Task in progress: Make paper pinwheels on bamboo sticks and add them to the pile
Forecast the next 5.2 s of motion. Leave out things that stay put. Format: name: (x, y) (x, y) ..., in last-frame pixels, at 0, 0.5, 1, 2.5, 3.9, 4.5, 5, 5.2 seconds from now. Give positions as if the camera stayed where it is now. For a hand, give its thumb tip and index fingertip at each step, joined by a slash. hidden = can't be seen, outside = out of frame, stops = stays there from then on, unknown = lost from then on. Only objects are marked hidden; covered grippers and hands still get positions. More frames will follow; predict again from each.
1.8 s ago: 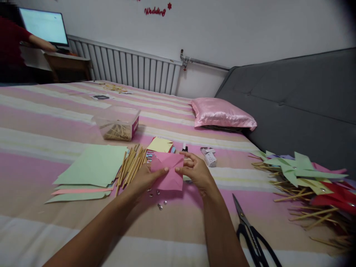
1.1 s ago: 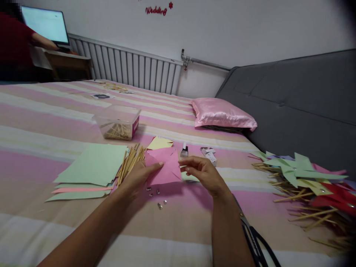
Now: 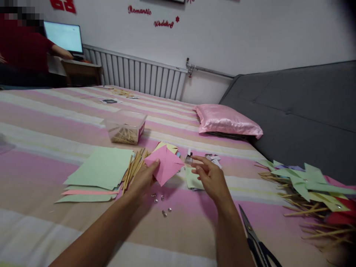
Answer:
pink paper pinwheel: (165, 164) (167, 167) (176, 165) (170, 181) (168, 178) stops
left hand: (162, 161)/(163, 159) (164, 161)/(169, 160) (159, 158)/(171, 163) (171, 173)/(171, 175) (172, 175)/(170, 172) (172, 174)/(170, 170) stops
right hand: (196, 168)/(191, 157) (174, 180)/(168, 172) (189, 161)/(185, 163) (175, 180)/(181, 184) (174, 175)/(177, 169) (175, 173)/(182, 154) (179, 168)/(181, 157) (182, 164)/(184, 154)

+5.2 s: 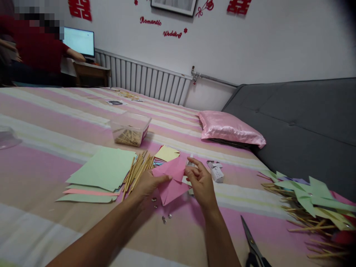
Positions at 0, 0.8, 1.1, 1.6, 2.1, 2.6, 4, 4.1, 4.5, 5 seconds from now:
pink paper pinwheel: (171, 179) (163, 171) (164, 172) (165, 168) (165, 167) (166, 168) (175, 188) (175, 187) (172, 179) (165, 169)
left hand: (173, 177)/(173, 171) (164, 169)/(165, 165) (165, 170)/(167, 166) (167, 169)/(166, 165) (169, 169)/(167, 165) (169, 169)/(167, 166) (179, 185)/(175, 186) (179, 186)/(176, 185) (172, 177)/(170, 179) (166, 169)/(164, 168)
right hand: (186, 168)/(187, 158) (174, 188)/(169, 176) (174, 188)/(168, 179) (171, 178)/(171, 180) (173, 172)/(174, 177) (172, 172)/(175, 179) (177, 184)/(184, 164) (177, 183)/(185, 162) (183, 172)/(192, 158) (172, 187)/(166, 176)

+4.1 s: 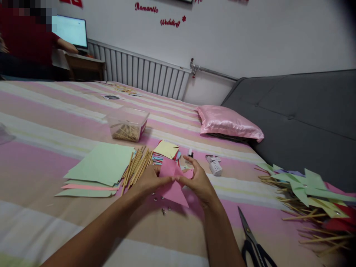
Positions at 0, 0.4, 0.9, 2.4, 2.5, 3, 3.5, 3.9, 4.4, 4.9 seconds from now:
pink paper pinwheel: (174, 181) (171, 173) (163, 163) (166, 163) (166, 163) (168, 163) (170, 164) (166, 163) (167, 163) (174, 170)
left hand: (178, 180)/(174, 179) (170, 171)/(168, 174) (164, 163)/(162, 162) (168, 165)/(166, 168) (168, 165)/(165, 172) (171, 169)/(166, 174) (174, 170)/(169, 178) (167, 164)/(168, 163) (171, 166)/(171, 167) (168, 164)/(170, 170)
right hand: (176, 177)/(183, 157) (181, 167)/(190, 152) (170, 181)/(164, 170) (171, 168)/(171, 171) (171, 168)/(171, 171) (172, 171)/(172, 173) (173, 173)/(173, 175) (169, 168)/(178, 159) (171, 166)/(173, 168) (176, 169)/(178, 172)

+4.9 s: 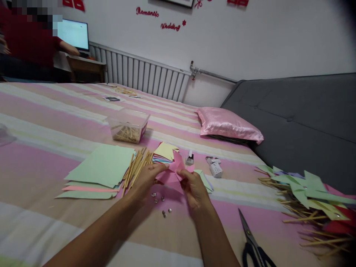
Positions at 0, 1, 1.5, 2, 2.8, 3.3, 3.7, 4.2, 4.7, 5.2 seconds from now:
pink paper pinwheel: (175, 171) (172, 175) (162, 164) (164, 167) (167, 164) (168, 164) (167, 165) (172, 173) (173, 181) (175, 183)
left hand: (169, 166)/(171, 171) (173, 174)/(167, 179) (162, 165)/(162, 162) (164, 166)/(163, 165) (167, 167)/(166, 171) (170, 168)/(169, 170) (167, 167)/(166, 173) (168, 175)/(161, 180) (167, 183)/(162, 184) (171, 184)/(165, 186)
right hand: (177, 171)/(179, 173) (173, 174)/(172, 171) (174, 179)/(172, 168) (166, 181)/(163, 175) (170, 167)/(171, 173) (170, 168)/(170, 171) (168, 168)/(169, 174) (177, 167)/(182, 161) (183, 176)/(181, 173) (179, 178)/(181, 181)

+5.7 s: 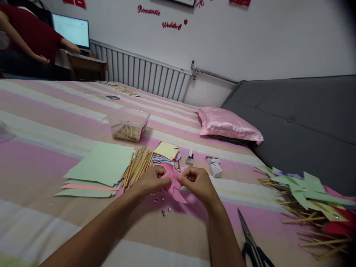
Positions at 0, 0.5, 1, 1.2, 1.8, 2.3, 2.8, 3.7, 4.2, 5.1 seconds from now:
pink paper pinwheel: (175, 182) (174, 180) (175, 178) (174, 178) (161, 160) stops
left hand: (171, 183)/(164, 183) (171, 181)/(167, 184) (176, 179)/(170, 184) (175, 179)/(171, 183) (157, 163)/(155, 166) (157, 164)/(155, 167) (159, 164)/(157, 167) stops
right hand: (178, 178)/(181, 181) (178, 177)/(181, 167) (174, 176)/(179, 159) (174, 175)/(180, 158) (177, 174)/(179, 166) (163, 202)/(155, 202) (168, 198)/(159, 196) (174, 182)/(167, 180) (170, 187)/(165, 187) (172, 188)/(168, 188)

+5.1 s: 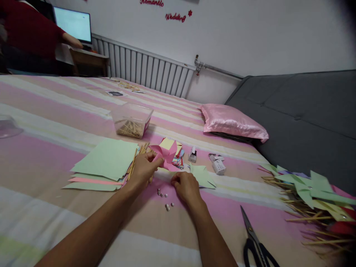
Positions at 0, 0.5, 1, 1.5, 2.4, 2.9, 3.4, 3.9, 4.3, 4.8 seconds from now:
pink paper pinwheel: (166, 156) (167, 156) (170, 160) (173, 158) (174, 159) (175, 160) (176, 161) (178, 162) (180, 162) (189, 160)
silver thumbtack: hidden (186, 165) (171, 166) (173, 164) hidden hidden hidden hidden hidden hidden
left hand: (162, 161)/(163, 163) (164, 161)/(164, 163) (173, 163)/(171, 167) (176, 163)/(168, 171) (176, 164)/(167, 172) (176, 165)/(172, 170) (176, 165)/(174, 170) (179, 167)/(177, 168) (180, 167)/(179, 166) (142, 157)/(142, 158)
right hand: (175, 183)/(171, 183) (187, 165)/(186, 165) (174, 167)/(171, 167) (176, 164)/(175, 164) (176, 163)/(180, 165) (175, 164)/(173, 160) (176, 164)/(173, 161) (177, 164)/(175, 161) (178, 164)/(177, 162) (189, 160)/(188, 160)

